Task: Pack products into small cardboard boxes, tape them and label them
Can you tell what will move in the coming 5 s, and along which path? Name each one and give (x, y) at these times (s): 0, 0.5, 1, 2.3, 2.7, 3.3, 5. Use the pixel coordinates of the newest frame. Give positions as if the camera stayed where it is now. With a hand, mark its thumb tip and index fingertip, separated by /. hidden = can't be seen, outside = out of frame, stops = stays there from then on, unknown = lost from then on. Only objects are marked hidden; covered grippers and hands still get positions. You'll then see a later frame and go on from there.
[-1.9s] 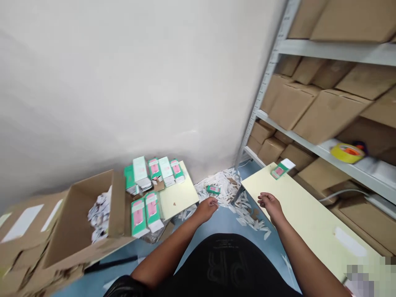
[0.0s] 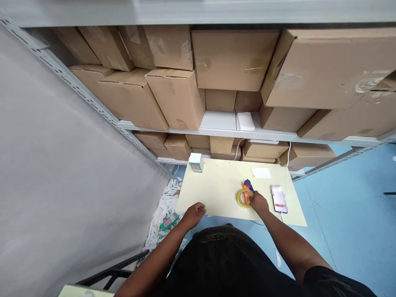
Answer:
left hand: (205, 210)/(205, 209) (214, 216)/(215, 214) (196, 251)/(195, 246) unknown
right hand: (251, 197)/(253, 197) (252, 190)/(254, 183) (223, 194)/(222, 190) outside unknown

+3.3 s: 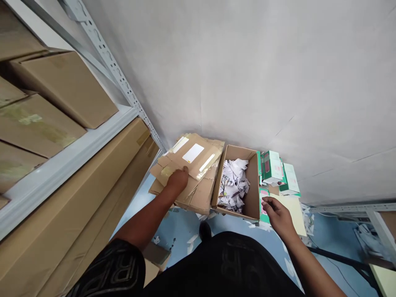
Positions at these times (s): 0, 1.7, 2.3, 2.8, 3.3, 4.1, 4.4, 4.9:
small cardboard box with white labels: (189, 158) outside outside outside outside outside outside outside
left hand: (185, 177)/(184, 168) outside outside outside outside outside outside outside
right hand: (263, 202)/(262, 201) outside outside outside outside outside outside outside

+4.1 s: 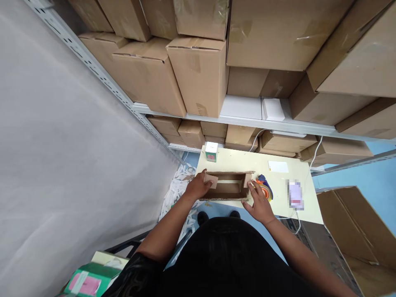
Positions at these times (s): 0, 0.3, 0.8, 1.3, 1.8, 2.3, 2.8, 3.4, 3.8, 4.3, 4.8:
tape dispenser with yellow tape roll: (264, 188) (264, 188) (264, 188) (264, 188) (264, 188) (264, 188) (264, 188) (264, 188) (261, 190) (266, 186) (227, 175)
small cardboard box with white labels: (228, 186) (225, 186) (224, 183) (224, 183) (223, 182) (225, 181) (225, 175) (224, 181) (224, 179) (228, 179) (221, 185)
left hand: (210, 181)/(206, 172) (208, 183)/(202, 184) (205, 185)/(205, 183) (197, 192)/(197, 186) (202, 181)/(198, 179) (203, 190)/(205, 188) (210, 179)/(204, 161) (211, 181)/(214, 177) (213, 180)/(217, 178) (217, 179)/(218, 176) (212, 170)/(219, 177)
right hand: (244, 200)/(248, 182) (241, 199)/(239, 184) (241, 195)/(241, 195) (247, 198)/(244, 200) (246, 198)/(242, 200) (246, 195)/(244, 198) (241, 184)/(244, 181) (239, 186)/(239, 176) (264, 190)/(268, 186) (270, 185)/(270, 177) (235, 179)/(232, 167)

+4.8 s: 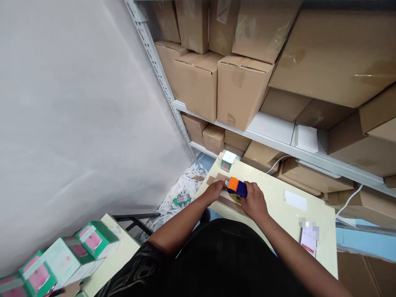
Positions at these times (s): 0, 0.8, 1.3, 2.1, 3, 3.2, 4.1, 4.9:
tape dispenser with yellow tape roll: (236, 188) (226, 186) (227, 185) (232, 186) (279, 209) (267, 205) (274, 226) (281, 234)
small cardboard box with white labels: (228, 196) (219, 187) (224, 190) (238, 186) (243, 192) (243, 191) (241, 192) (241, 202)
left hand: (223, 178)/(227, 188) (210, 176)/(211, 182) (215, 180)/(215, 181) (227, 192)/(230, 174) (231, 193)/(232, 174) (231, 193)/(231, 174) (226, 179)/(226, 179) (220, 194)/(221, 197)
right hand: (244, 195)/(243, 182) (236, 197)/(235, 183) (238, 194)/(235, 181) (242, 192)/(240, 182) (292, 220)/(285, 203) (275, 213)/(272, 198) (279, 222)/(284, 218) (267, 216)/(258, 219)

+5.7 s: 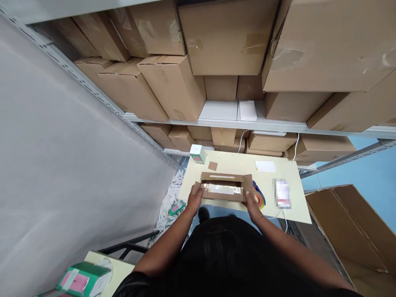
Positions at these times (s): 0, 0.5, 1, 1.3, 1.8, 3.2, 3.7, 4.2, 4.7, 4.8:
small cardboard box with white labels: (219, 187) (221, 187) (218, 191) (218, 190) (222, 190) outside outside outside outside outside

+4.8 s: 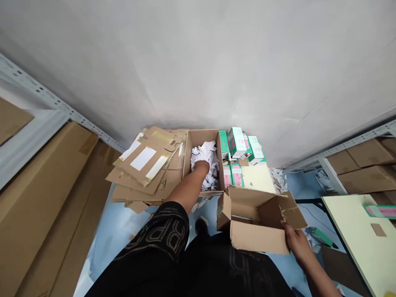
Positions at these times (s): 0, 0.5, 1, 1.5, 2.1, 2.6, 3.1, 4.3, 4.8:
green and white product box: (380, 211) (380, 211) (380, 211) (380, 211) (380, 211) (380, 211) (380, 211) (378, 199) outside
small cardboard box with white labels: (259, 218) (255, 214) (255, 210) (252, 211) (315, 234) (357, 244) (381, 226) outside outside
crumpled white packing paper: (202, 157) (201, 153) (208, 170) (251, 188) (303, 218) stops
left hand: (205, 175)/(207, 169) (196, 159)/(197, 157) (204, 172)/(201, 167) (231, 186)/(232, 178) (298, 217)/(290, 193) (348, 214)/(330, 201) (365, 203)/(355, 201) outside outside
right hand: (281, 221)/(279, 221) (281, 215)/(276, 218) (282, 214)/(276, 217) (281, 215)/(276, 217) (345, 250)/(328, 250) (391, 276)/(365, 266) unknown

